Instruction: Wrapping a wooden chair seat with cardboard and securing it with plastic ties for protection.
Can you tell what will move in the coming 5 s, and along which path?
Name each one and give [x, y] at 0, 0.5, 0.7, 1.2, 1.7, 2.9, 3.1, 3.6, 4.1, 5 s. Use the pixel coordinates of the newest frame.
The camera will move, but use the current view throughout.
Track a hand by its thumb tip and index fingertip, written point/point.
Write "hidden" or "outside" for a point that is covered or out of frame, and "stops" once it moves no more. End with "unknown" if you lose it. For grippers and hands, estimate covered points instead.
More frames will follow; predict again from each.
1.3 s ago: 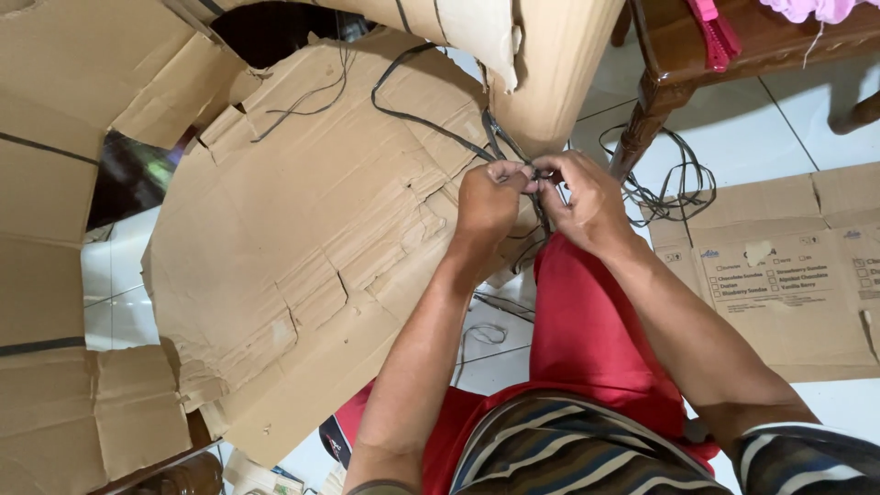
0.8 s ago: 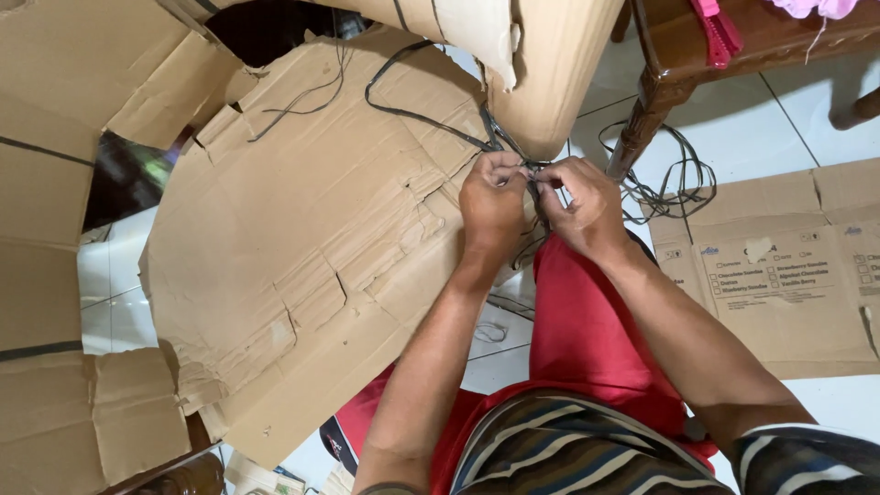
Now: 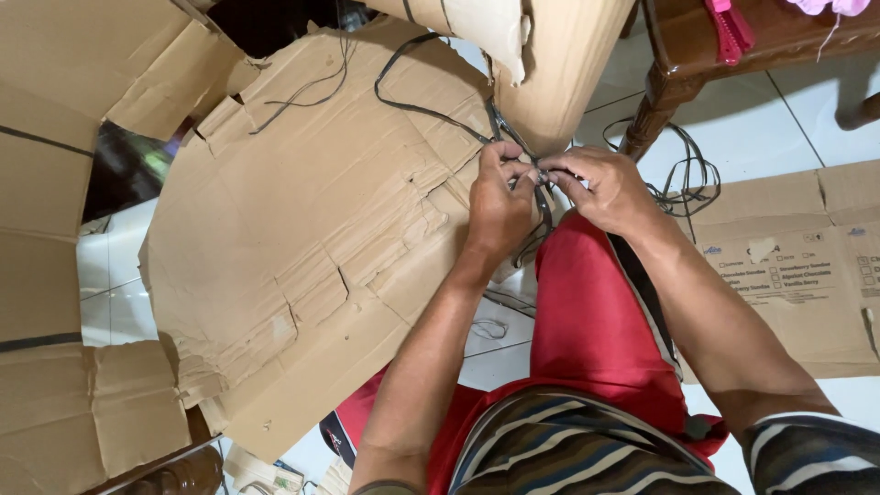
black plastic tie strap: [495, 142] [497, 140] [496, 142] [497, 144] [510, 161] [523, 175] [520, 178] [520, 182] [517, 195] [514, 197]
left hand: [530, 176]/[518, 152] [529, 177]/[517, 155] [530, 177]/[517, 154] [532, 177]/[515, 157] [490, 181]/[480, 165] [557, 310]/[560, 308] [570, 336]/[577, 345] [534, 307]/[538, 304] [489, 148]/[480, 144] [536, 307]/[530, 268]
right hand: [550, 170]/[537, 166] [541, 172]/[543, 170] [547, 173]/[546, 163] [553, 169]/[550, 164] [562, 161]/[561, 157] [526, 235]/[517, 222] [502, 246]/[507, 223] [502, 244]/[498, 234] [503, 250]/[495, 245] [532, 237]/[521, 246]

